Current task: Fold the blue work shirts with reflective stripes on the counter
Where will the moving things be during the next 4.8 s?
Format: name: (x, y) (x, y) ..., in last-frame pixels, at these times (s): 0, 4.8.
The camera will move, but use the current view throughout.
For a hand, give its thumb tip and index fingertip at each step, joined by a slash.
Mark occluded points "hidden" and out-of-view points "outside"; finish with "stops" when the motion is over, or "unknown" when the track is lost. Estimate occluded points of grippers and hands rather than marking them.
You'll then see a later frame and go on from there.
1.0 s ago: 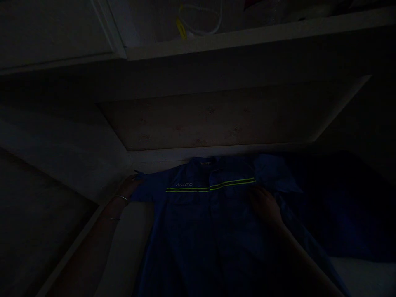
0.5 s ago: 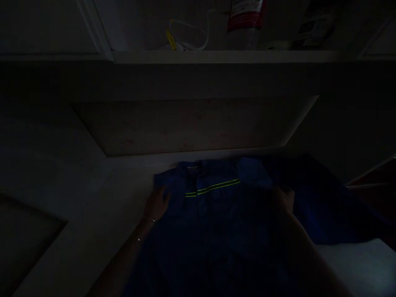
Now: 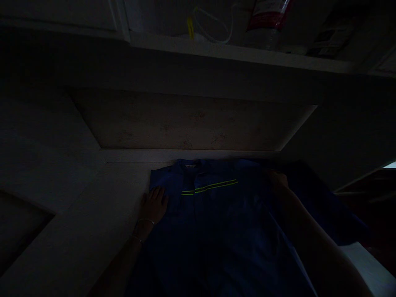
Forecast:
blue work shirt with thin reflective stripes: (207, 227) (260, 209)
left hand: (167, 197)/(165, 189) (220, 191)/(212, 182)
right hand: (265, 171)/(263, 169) (291, 198)/(286, 192)

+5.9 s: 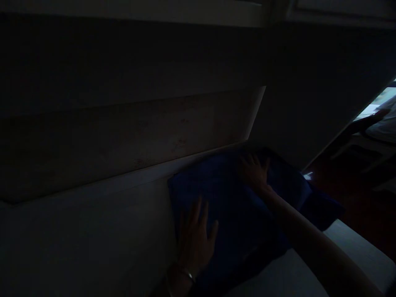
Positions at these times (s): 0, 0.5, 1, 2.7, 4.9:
blue work shirt with thin reflective stripes: (232, 210) (238, 213) (244, 213) (237, 210) (278, 277)
left hand: (211, 221)/(207, 200) (210, 281)/(209, 249) outside (185, 217)/(180, 210) (218, 266)/(207, 243)
right hand: (241, 161)/(241, 153) (280, 182)/(277, 173) outside (220, 169)/(219, 157) unknown

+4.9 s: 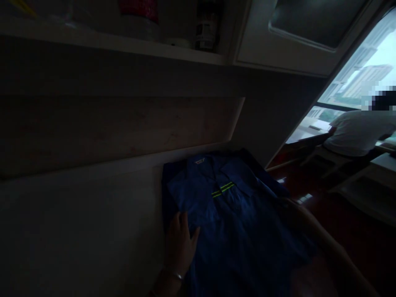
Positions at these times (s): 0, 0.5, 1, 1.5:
blue work shirt with thin reflective stripes: (235, 231) (218, 224) (158, 255) outside
left hand: (194, 227)/(188, 214) (158, 224)/(164, 218) (42, 246)/(77, 239) unknown

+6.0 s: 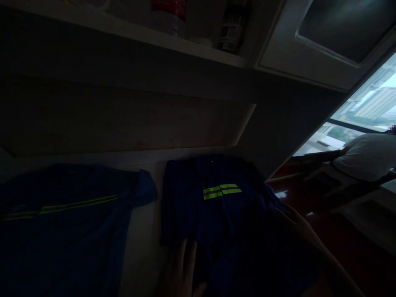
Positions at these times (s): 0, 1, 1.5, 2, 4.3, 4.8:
navy work shirt with wide reflective stripes: (229, 227) (239, 246) (249, 257) (249, 257) outside hidden
left hand: (193, 288)/(194, 249) outside/(212, 293) unknown
right hand: (279, 212)/(278, 206) (261, 238)/(259, 224) outside (326, 284)/(317, 280) unknown

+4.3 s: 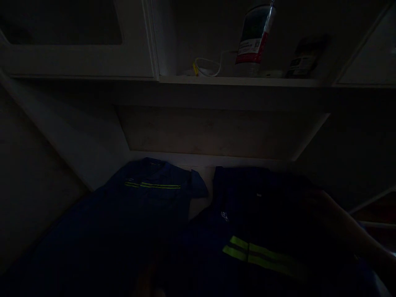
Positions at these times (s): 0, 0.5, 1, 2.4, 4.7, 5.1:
navy work shirt with wide reflective stripes: (260, 264) (118, 215) (138, 192) (140, 191) (152, 206) (152, 206)
dark blue folded work garment: hidden (223, 165) (223, 165) (223, 165) (281, 213) (277, 211)

